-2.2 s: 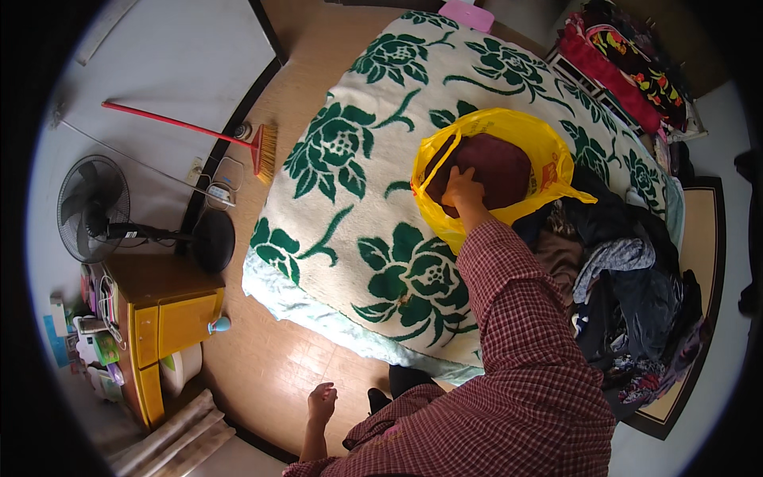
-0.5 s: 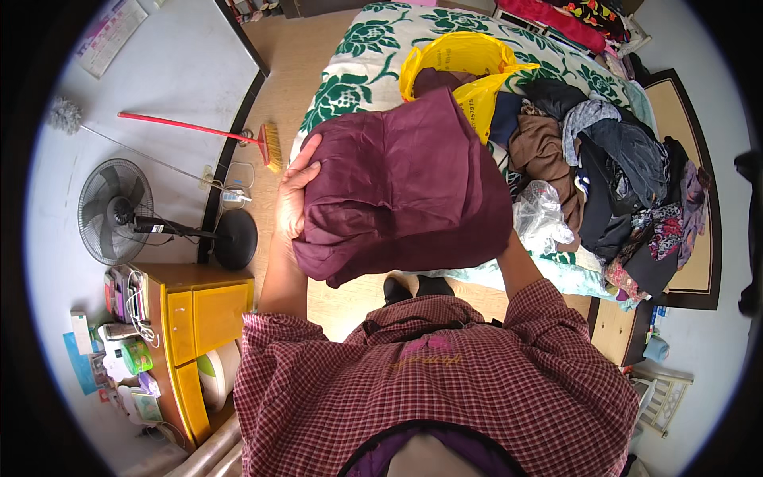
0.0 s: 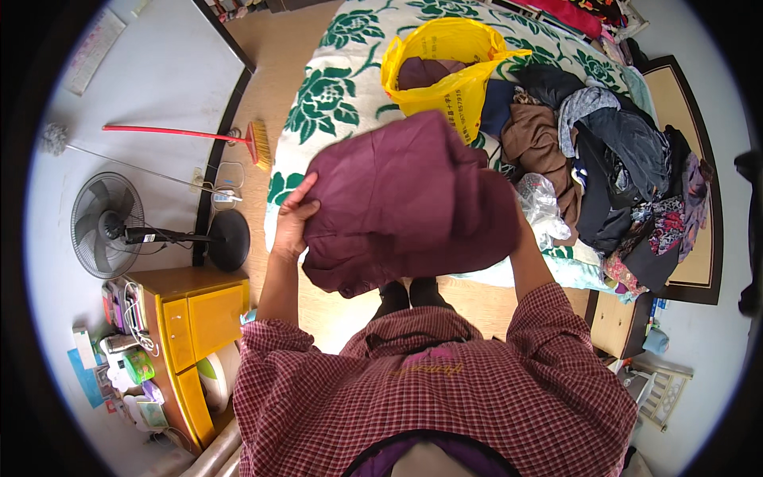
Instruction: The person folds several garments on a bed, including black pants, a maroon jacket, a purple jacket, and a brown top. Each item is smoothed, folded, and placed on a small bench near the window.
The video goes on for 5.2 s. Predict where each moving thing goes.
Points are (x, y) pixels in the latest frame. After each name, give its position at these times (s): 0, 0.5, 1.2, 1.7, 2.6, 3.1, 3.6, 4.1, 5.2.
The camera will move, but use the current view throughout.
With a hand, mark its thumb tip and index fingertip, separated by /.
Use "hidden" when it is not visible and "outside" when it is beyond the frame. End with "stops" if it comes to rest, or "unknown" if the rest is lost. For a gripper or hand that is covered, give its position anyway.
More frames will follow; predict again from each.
maroon padded vest: (408, 203) (405, 224) (361, 226) (361, 214) (380, 207) (372, 192) (367, 192) (349, 196) (370, 171)
left hand: (317, 209)/(317, 181) (405, 236)/(384, 216) (241, 201)/(244, 208) (250, 188)/(250, 198) (305, 221)/(302, 225) (278, 153)/(282, 143) (344, 236)/(341, 244) (323, 239)/(319, 234) (344, 240)/(341, 241)
right hand: (482, 191)/(473, 175) (447, 226)/(458, 222) (438, 222)/(458, 211) (456, 202)/(463, 199) (460, 211)/(466, 208) (499, 199)/(495, 202) (409, 161)/(417, 145) (346, 155)/(366, 133) (422, 207)/(440, 208)

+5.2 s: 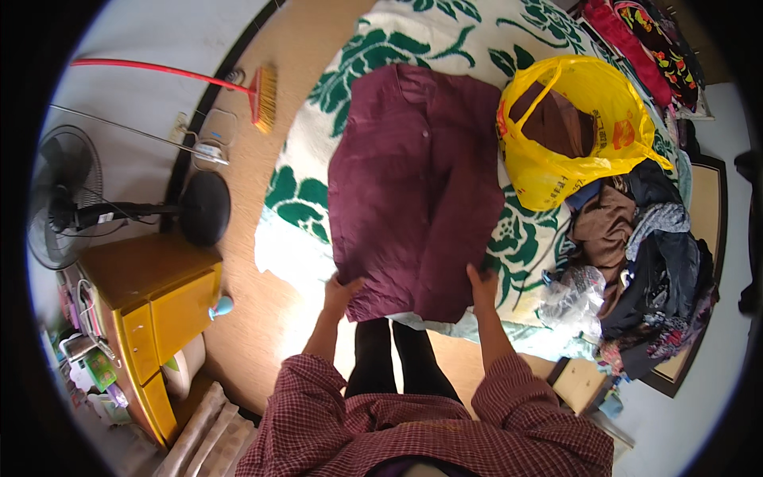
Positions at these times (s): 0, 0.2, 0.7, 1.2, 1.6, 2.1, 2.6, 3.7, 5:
maroon padded vest: (415, 194) (412, 190) (397, 195) (410, 229) (408, 244) (408, 235) (407, 245) (405, 239) (404, 151)
left hand: (363, 279)/(355, 272) (357, 285)/(352, 278) (338, 302)/(331, 295) (294, 303)/(292, 300) (285, 308)/(283, 304) (364, 310)/(347, 302) (361, 299)/(354, 292) (392, 317)/(363, 304) (363, 112)/(342, 90)
right hand: (469, 265)/(484, 264) (469, 282)/(471, 280) (438, 282)/(442, 277) (498, 302)/(497, 306) (491, 329)/(493, 329) (414, 314)/(424, 313) (392, 314)/(394, 305) (393, 298)/(397, 290) (487, 115)/(508, 108)

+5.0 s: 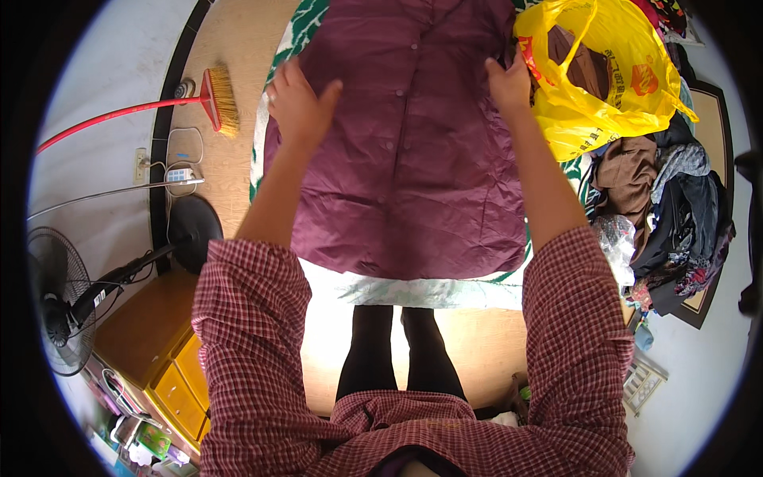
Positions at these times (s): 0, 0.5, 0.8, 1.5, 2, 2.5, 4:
maroon padded vest: (399, 125) (387, 148) (388, 156) (389, 169) (393, 176) (393, 179) (399, 180)
left hand: (337, 90)/(303, 70) (348, 242)/(337, 225) (342, 248)/(337, 243) (373, 246)/(373, 237) (377, 243)/(375, 234) (370, 238)/(370, 231) (369, 255)/(371, 243)
right hand: (490, 63)/(512, 51) (390, 239)/(386, 225) (383, 239)/(379, 237) (391, 253)/(389, 234) (391, 250)/(390, 239) (391, 256)/(389, 260) (377, 256)/(378, 261)

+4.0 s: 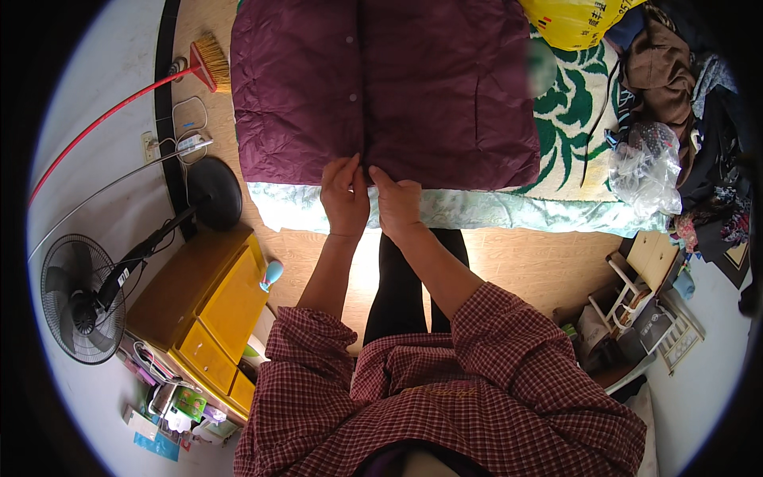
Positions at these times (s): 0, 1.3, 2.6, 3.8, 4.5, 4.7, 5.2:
maroon padded vest: (381, 83) (381, 89) (382, 69) (432, 182) (418, 105) (422, 107) (426, 117)
left hand: (358, 170)/(358, 157) (356, 170)/(359, 155) (301, 156)/(278, 145) (278, 264)/(297, 254) (319, 166)/(296, 162) (322, 172)/(301, 158) (325, 181)/(301, 163)
right hand: (369, 170)/(372, 176) (366, 165)/(372, 193) (434, 178)/(429, 196) (611, 227)/(602, 224) (540, 124)/(554, 124) (555, 129)/(557, 131) (595, 88)/(612, 96)

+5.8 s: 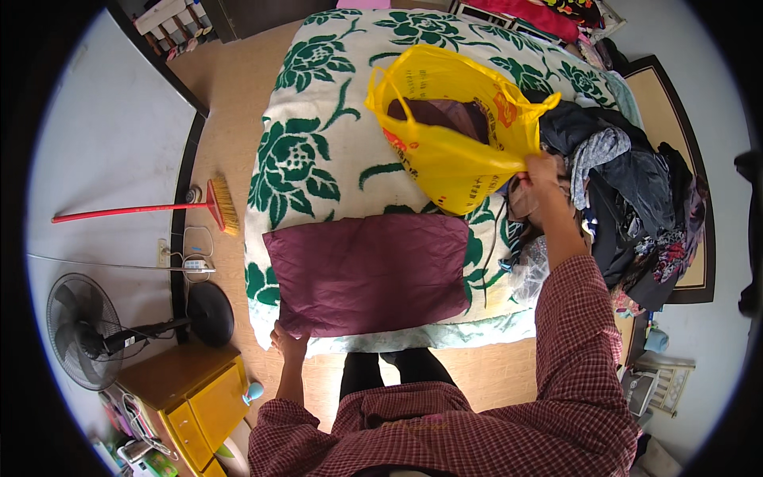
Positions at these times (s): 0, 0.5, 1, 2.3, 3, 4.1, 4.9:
maroon padded vest: (370, 274) (370, 274) (367, 275) (341, 54) (354, 131) stops
yellow plastic bag: (455, 131) (525, 258) (542, 306) stops
white and green floral blanket: (358, 161) (358, 161) (358, 161) (358, 161) (358, 161) (347, 221) (413, 189)
left hand: (309, 333)/(273, 317) (319, 333)/(324, 334) (297, 317)/(301, 309) (222, 83)/(237, 77) (283, 182)/(282, 178) (238, 305)/(232, 304) (229, 301)/(219, 289)
right hand: (527, 155)/(521, 152) (595, 292)/(593, 289) (431, 380)/(426, 364) (471, 37)/(467, 34) (434, 150)/(438, 149) (351, 333)/(340, 311) (392, 345)/(388, 334)

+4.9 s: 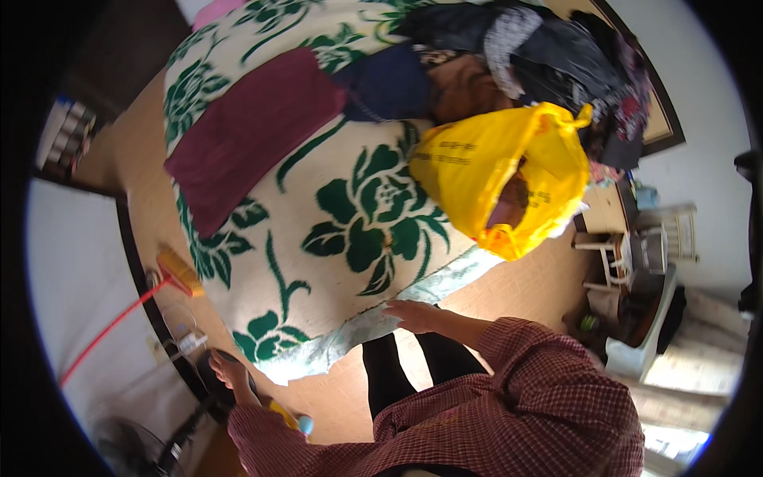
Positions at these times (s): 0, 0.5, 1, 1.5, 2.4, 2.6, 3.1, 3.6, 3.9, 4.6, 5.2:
dark purple vest: hidden (478, 189) (529, 173) (477, 234) (261, 165) (205, 158) (328, 292) (329, 295) (343, 261) (327, 260) (341, 382)
left hand: (229, 361)/(214, 355) (416, 341)/(411, 331) (495, 286)/(481, 273) (506, 348)/(570, 288) (77, 269)/(80, 248) unknown
right hand: (395, 321)/(385, 312) (494, 216)/(497, 204) (579, 167)/(571, 151) (560, 373)/(529, 359) outside unknown

